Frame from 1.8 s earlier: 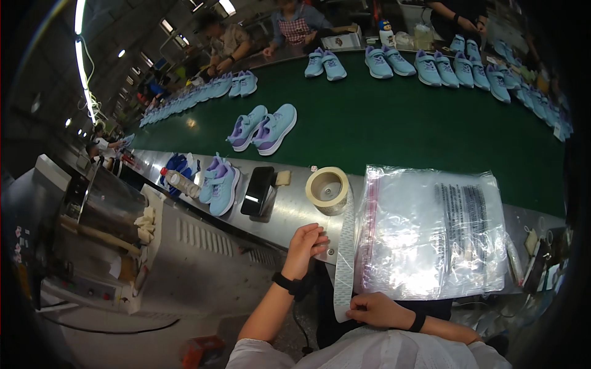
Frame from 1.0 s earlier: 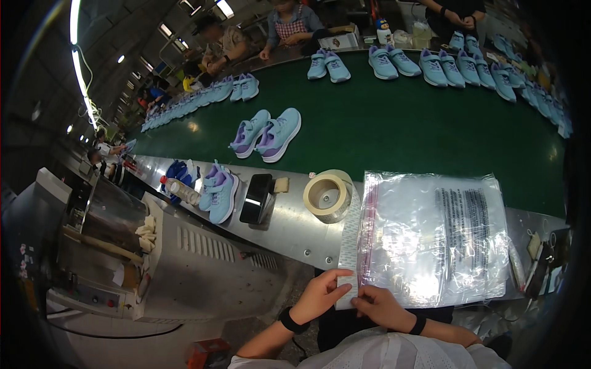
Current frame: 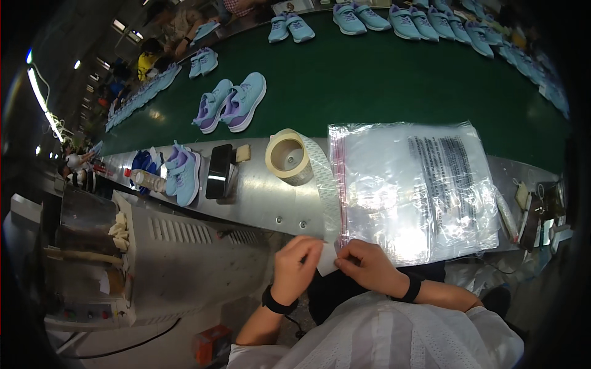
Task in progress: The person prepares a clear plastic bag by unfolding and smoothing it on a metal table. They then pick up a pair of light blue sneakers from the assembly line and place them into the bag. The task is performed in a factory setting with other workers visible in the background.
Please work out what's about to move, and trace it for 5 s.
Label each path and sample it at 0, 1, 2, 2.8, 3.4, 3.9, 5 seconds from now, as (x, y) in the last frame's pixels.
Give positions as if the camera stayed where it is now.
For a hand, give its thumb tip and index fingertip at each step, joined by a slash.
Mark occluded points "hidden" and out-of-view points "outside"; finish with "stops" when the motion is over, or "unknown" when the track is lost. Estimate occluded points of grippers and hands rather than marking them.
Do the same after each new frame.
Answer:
small white sticker label: (327, 258) (378, 195) (438, 182) hidden hidden hidden (463, 196)
white plastic sack: hidden hidden hidden (482, 296) (482, 296) (482, 296) (457, 293)
left hand: (316, 245)/(318, 240) (369, 188)/(384, 195) (402, 242)/(415, 219) (429, 231)/(438, 196) (410, 231)/(425, 193) (410, 229)/(426, 191) (414, 236)/(434, 197)
right hand: (338, 263)/(340, 261) (393, 218)/(391, 217) (469, 208)/(449, 200) (464, 229)/(481, 207) (449, 230)/(471, 212) (447, 230)/(468, 211) (457, 313)/(458, 316)

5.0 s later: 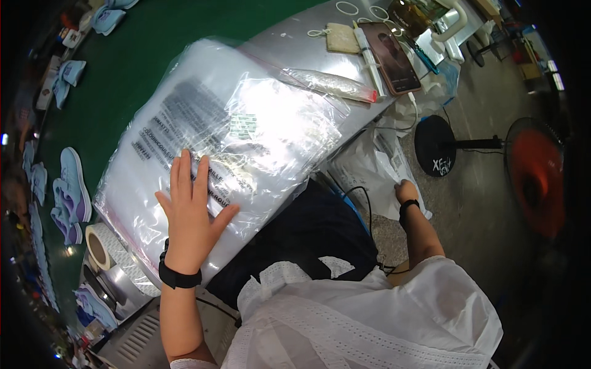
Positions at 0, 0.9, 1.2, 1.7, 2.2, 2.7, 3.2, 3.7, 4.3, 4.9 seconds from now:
pair of light blue sneakers: (70, 196) (70, 196) (70, 196) (70, 196) (70, 196) (70, 196) (70, 196) (70, 196) (70, 196) (109, 151)
clear plastic bag with printed text: (217, 157) (215, 142) stops
white plastic sack: (377, 171) (380, 170) (381, 171) (380, 171) (379, 170) (385, 170) (391, 174) (390, 173) (390, 168) (391, 168)
right hand: (396, 186)/(400, 187) (408, 178)/(406, 177) (397, 175)/(395, 171) (398, 171)/(396, 171) (397, 170)/(396, 170) (381, 176)/(383, 173) (365, 172)/(369, 167) (358, 174)/(363, 170) (351, 174)/(356, 170) (350, 176)/(356, 173)

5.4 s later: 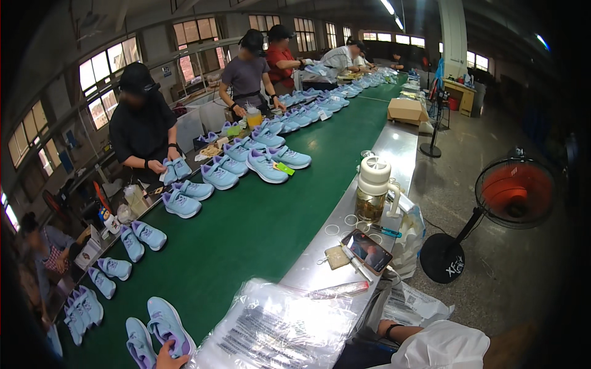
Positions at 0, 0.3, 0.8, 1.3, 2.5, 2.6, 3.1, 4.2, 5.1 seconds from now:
pair of light blue sneakers: (160, 332) (160, 333) (161, 331) (162, 329) (165, 325) (166, 324) (167, 322) (165, 317) (166, 314)
white plastic sack: (408, 307) (401, 317) stops
left hand: (187, 358)/(171, 341) (189, 356)/(172, 339) (194, 354)/(174, 333) (197, 352)/(176, 331) (200, 344)/(180, 323) (199, 342)/(181, 322) (196, 337)/(183, 319) (192, 329)/(179, 325) (178, 335)/(165, 321)
right hand: (378, 331)/(382, 326) (375, 331)/(382, 323) (353, 309)/(353, 302) (345, 303)/(346, 304) (337, 308)/(338, 307) (336, 308)/(337, 308) unknown

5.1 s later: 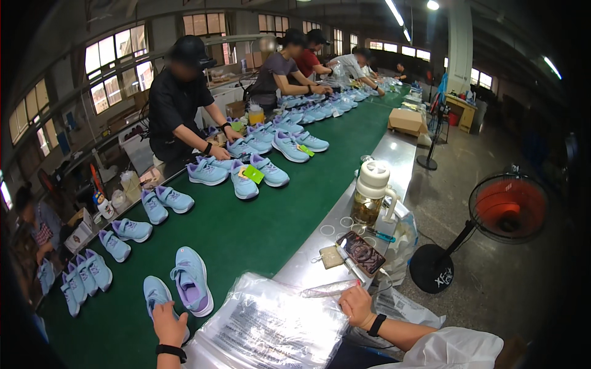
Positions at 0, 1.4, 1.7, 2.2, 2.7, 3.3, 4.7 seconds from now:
pair of light blue sneakers: (179, 291) (120, 312) outside outside outside outside outside
left hand: (186, 319)/(172, 302) (140, 316)/(134, 312) outside outside outside outside outside
right hand: (343, 302)/(343, 301) (341, 300)/(340, 300) (342, 299)/(341, 298) (337, 295)/(337, 295) (341, 303)/(340, 301) (381, 344)/(380, 342) unknown

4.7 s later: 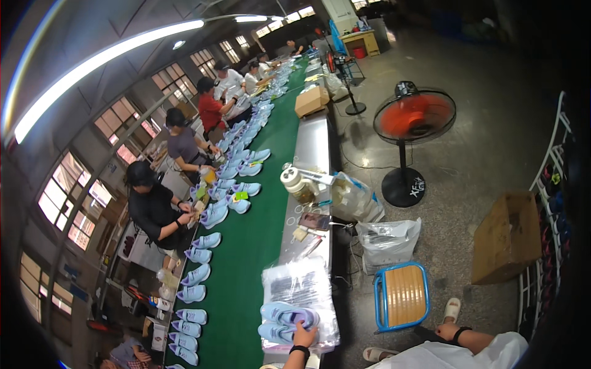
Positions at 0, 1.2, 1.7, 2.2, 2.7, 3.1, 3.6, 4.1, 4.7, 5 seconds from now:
pair of light blue sneakers: (287, 323) (302, 307) (302, 307) (302, 307) (302, 307) (302, 307) (302, 307) (302, 307) (302, 307) hidden
left hand: (316, 329)/(299, 322) (411, 285)/(409, 293) (413, 218)/(411, 223) (438, 218)/(436, 226) (448, 186)/(449, 194) (455, 178)/(455, 186) (435, 136)/(437, 141) (431, 137)/(432, 143) (410, 125)/(413, 127) (376, 108)/(378, 112)
right hand: (434, 335)/(435, 335) (489, 247)/(489, 248) (467, 212)/(466, 214) (474, 178)/(474, 182) (491, 152)/(492, 156) unknown

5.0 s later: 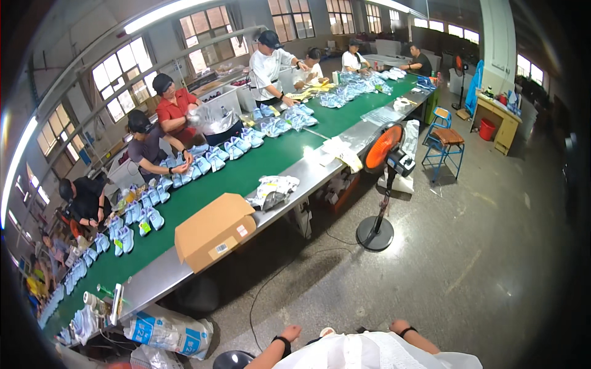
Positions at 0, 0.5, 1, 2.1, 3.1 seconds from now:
left hand: (304, 328)/(301, 333) (420, 194)/(419, 198) (340, 144)/(346, 149) (235, 236)/(221, 226) (243, 225)/(240, 231)
right hand: (389, 329)/(391, 329) (353, 271)/(354, 272) (331, 234)/(332, 235) (275, 201)/(270, 193) (283, 196)/(284, 194)

